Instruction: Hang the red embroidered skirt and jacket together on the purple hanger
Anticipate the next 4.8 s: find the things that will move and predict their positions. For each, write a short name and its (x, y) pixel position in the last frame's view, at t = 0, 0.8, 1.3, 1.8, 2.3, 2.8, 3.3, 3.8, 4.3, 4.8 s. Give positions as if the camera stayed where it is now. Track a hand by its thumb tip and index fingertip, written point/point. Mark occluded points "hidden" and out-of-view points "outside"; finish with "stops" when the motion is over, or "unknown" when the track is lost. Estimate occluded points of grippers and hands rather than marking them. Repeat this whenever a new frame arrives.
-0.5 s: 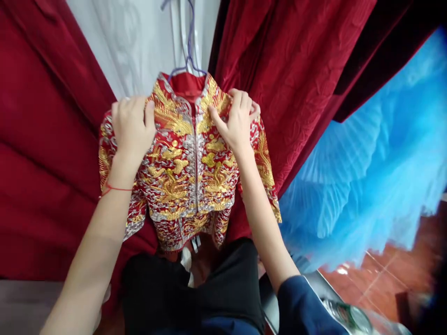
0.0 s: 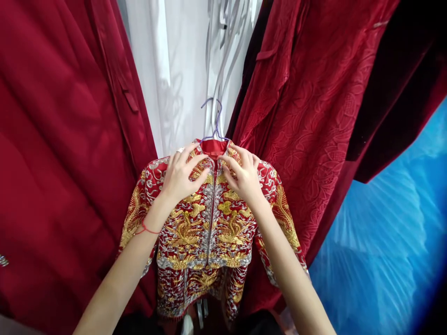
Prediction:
left hand: (207, 169)/(208, 156) (209, 169)/(212, 168) (213, 168)/(213, 169) (210, 167)/(210, 173) (211, 165)/(211, 173) (214, 171)/(211, 173) (210, 168)/(209, 172) (209, 167)/(210, 166) (211, 179)/(206, 156) (183, 189)/(156, 167)
right hand: (227, 168)/(219, 156) (215, 176)/(214, 172) (217, 177)/(213, 177) (217, 179)/(214, 175) (219, 177)/(215, 172) (218, 179)/(215, 176) (216, 179)/(212, 177) (214, 230)/(207, 224) (203, 274)/(204, 276) (210, 184)/(240, 168)

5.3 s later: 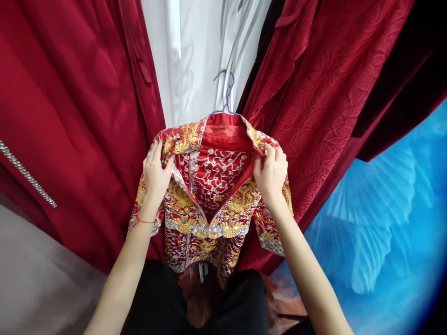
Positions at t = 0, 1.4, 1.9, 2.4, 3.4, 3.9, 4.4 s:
red and gold embroidered jacket: (212, 200) (212, 170) (221, 175) (221, 175) (244, 187) (259, 190) (254, 185)
red embroidered skirt: (203, 251) (203, 251) (203, 251) (203, 251) (203, 251) (203, 251) (201, 204)
left hand: (174, 155)/(163, 138) (207, 230)/(202, 227) (189, 232)/(187, 236) (210, 182)/(183, 161) (164, 142)/(161, 148) (178, 127)/(182, 131) (186, 130)/(184, 137)
right hand: (260, 155)/(266, 143) (210, 233)/(209, 239) (225, 236)/(226, 242) (221, 180)/(247, 163) (279, 143)/(272, 143) (258, 144)/(264, 138) (261, 132)/(259, 136)

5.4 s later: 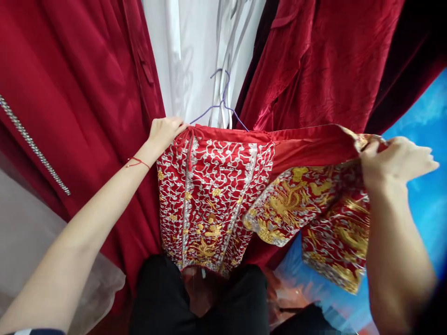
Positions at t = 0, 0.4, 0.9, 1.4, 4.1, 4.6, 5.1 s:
red and gold embroidered jacket: (314, 195) (259, 209) (230, 198) (233, 198) (276, 278) outside outside
red embroidered skirt: (210, 197) (180, 177) stops
left hand: (185, 124)/(180, 130) (208, 139)/(207, 129) (239, 161)/(232, 145) (247, 147)/(251, 135) (213, 235)/(222, 219) (158, 307)/(163, 299) (149, 274)/(146, 270)
right hand: (370, 146)/(379, 144) (260, 134)/(260, 144) (236, 140)/(240, 144) (275, 157)/(268, 151) (300, 196)/(294, 187) unknown

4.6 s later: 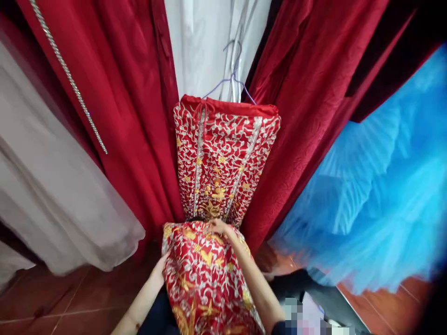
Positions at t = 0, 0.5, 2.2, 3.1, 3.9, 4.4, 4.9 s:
red and gold embroidered jacket: (208, 277) (205, 287) (208, 176) stops
red embroidered skirt: (222, 160) (222, 160) (219, 155) (217, 156) (219, 158) (220, 155) (219, 151)
left hand: (174, 248)/(176, 245) (165, 227)/(163, 224) (171, 117)/(168, 124) (200, 110)/(199, 108) (191, 123)/(185, 128) (205, 102)/(199, 109) (200, 104)/(201, 109)

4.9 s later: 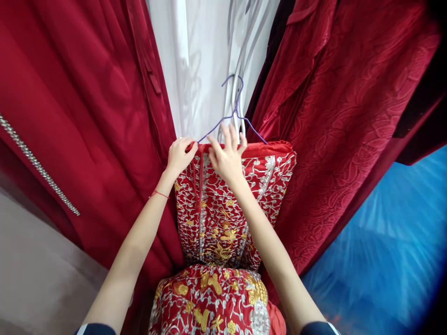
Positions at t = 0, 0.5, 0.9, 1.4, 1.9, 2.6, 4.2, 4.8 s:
red embroidered skirt: (222, 205) (222, 204) (222, 204) (227, 204) (226, 204) (226, 202) (226, 207) (238, 226)
left hand: (196, 143)/(198, 146) (195, 151)/(201, 153) (200, 155)/(200, 156) (201, 150)/(201, 153) (202, 147)/(202, 150) (201, 143)/(199, 146) (179, 153)/(180, 153) (198, 173)/(199, 171)
right hand: (213, 150)/(210, 138) (206, 160)/(201, 152) (207, 162)/(203, 160) (204, 160)/(202, 158) (205, 159)/(203, 158) (202, 171)/(201, 172) (291, 146)/(287, 147) (301, 172)/(300, 174)

